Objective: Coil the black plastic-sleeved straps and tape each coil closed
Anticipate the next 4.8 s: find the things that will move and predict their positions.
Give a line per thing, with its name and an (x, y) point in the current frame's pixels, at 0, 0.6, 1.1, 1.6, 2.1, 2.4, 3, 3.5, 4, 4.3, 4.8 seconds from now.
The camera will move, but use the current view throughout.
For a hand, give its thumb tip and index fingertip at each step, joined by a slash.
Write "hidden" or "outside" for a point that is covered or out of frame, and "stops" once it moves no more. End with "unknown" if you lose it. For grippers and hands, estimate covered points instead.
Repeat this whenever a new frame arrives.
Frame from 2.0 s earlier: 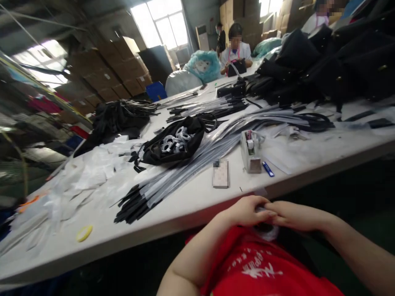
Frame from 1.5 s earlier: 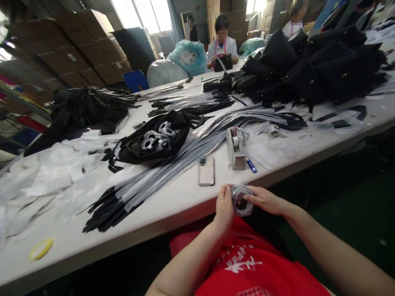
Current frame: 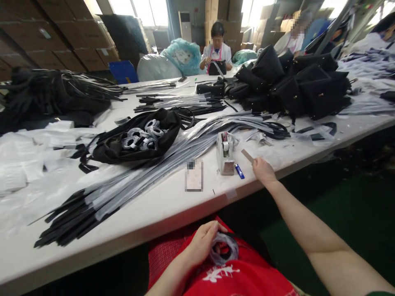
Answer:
black plastic-sleeved strap: (223, 248) (224, 247) (221, 248) (222, 247) (231, 250) (232, 251) (233, 251) (223, 237) (223, 219) (222, 218) (219, 207)
small translucent white wrapping strip: (248, 156) (243, 240) (235, 253) (229, 250) (226, 229) (228, 232) (230, 233) (222, 225) (220, 218) (220, 218) (218, 208)
left hand: (219, 223)/(225, 235) (217, 218)/(228, 233) (216, 218)/(226, 232) (221, 223)/(226, 231) (228, 236)/(230, 247) (226, 234)/(228, 246) (232, 240)/(223, 231) (228, 232)/(228, 226) (225, 222)/(221, 213) (225, 221)/(220, 212) (222, 213)/(219, 204)
right hand: (255, 163)/(252, 164) (243, 237)/(237, 236) (232, 254)/(225, 249) (225, 248)/(225, 250) (224, 218)/(226, 226) (223, 228)/(226, 235) (229, 239)/(231, 238) (235, 240)/(220, 226) (239, 158)/(236, 158) (226, 157)/(227, 162) (228, 170)/(232, 174)

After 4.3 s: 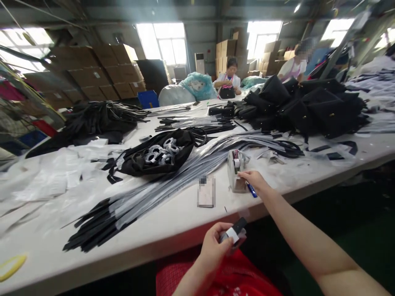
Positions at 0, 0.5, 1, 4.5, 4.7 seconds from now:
black plastic-sleeved strap: (235, 235) (231, 223) (230, 220) hidden hidden
black plastic-sleeved strap: hidden hidden hidden (316, 237) (307, 229)
small translucent white wrapping strip: (233, 235) (230, 224) (229, 222) hidden hidden
left hand: (238, 238)/(233, 230) (235, 229)/(232, 220) (231, 228)/(229, 218) (244, 268)/(237, 281) (251, 256)/(239, 268)
right hand: (237, 172)/(238, 178) (240, 186)/(243, 190) (237, 219)/(239, 224) unknown

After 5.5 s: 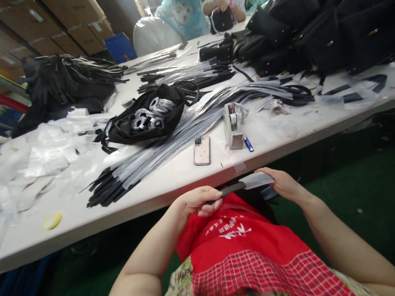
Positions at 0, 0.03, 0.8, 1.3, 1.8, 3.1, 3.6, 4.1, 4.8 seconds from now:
black plastic-sleeved strap: (246, 183) (244, 181) (244, 178) (254, 177) (239, 176) (249, 148) (250, 153) (242, 158) (234, 149)
left hand: (221, 193)/(216, 207) (219, 187)/(215, 200) (238, 173)/(245, 169) (253, 188)/(248, 198) (242, 176)/(241, 179) (239, 133)/(252, 146) (255, 160)/(245, 162) (240, 138)/(248, 158) (241, 152)/(241, 154)
right hand: (262, 180)/(254, 176) (260, 180)/(253, 178) (251, 194)/(248, 211) (265, 174)/(262, 178) (245, 200)/(238, 210) (267, 156)/(260, 156) (275, 164)/(271, 178) (260, 168)/(255, 164) (242, 175)/(237, 187)

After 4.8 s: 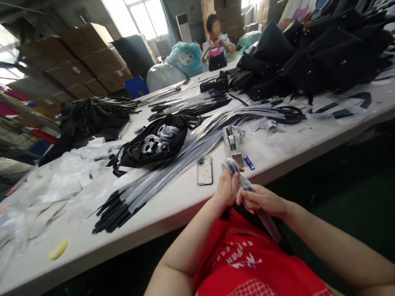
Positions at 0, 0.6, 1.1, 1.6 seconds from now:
black plastic-sleeved strap: (232, 169) (235, 194) (246, 180) (245, 183)
left hand: (239, 172)/(240, 173) (231, 175)/(242, 195) (237, 180)/(240, 184) (246, 194)/(246, 191)
right hand: (242, 194)/(239, 207) (242, 187)/(237, 193) (243, 180)/(243, 179) (248, 185)/(248, 190)

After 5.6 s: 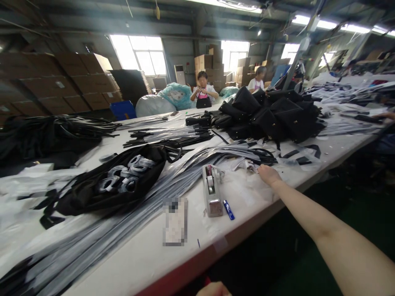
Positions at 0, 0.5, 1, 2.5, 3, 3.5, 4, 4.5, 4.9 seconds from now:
small translucent white wrapping strip: (254, 167) (275, 175) (237, 196) (234, 194) (231, 193) (237, 199) (250, 255) outside outside
right hand: (259, 171)/(260, 172) (283, 181)/(281, 180) (244, 204)/(243, 199) (244, 196)/(241, 196) (238, 199)/(234, 192) (230, 198)/(236, 201) (240, 247)/(234, 234) outside outside

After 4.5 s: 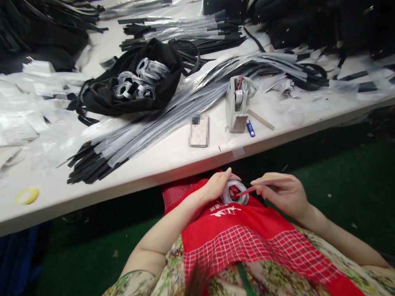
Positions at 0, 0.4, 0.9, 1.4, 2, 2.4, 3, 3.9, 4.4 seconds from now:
small translucent white wrapping strip: (248, 191) (248, 200) (244, 207) (243, 204) (242, 198) (243, 195) (241, 179) (243, 180) (234, 182)
left hand: (232, 169)/(241, 182) (233, 171)/(239, 182) (234, 177)/(238, 182) (236, 178)/(240, 182) (235, 179)/(239, 181) (235, 179)/(239, 181) (241, 187)/(239, 190) (242, 187)/(236, 183) (241, 190)/(238, 186)
right hand: (256, 185)/(250, 187) (242, 195)/(242, 199) (243, 204)/(243, 208) (241, 198)/(247, 206) (239, 194)/(242, 200) (238, 191)/(243, 199) (241, 179)/(244, 185) (242, 184)/(240, 185) (244, 191)/(233, 183)

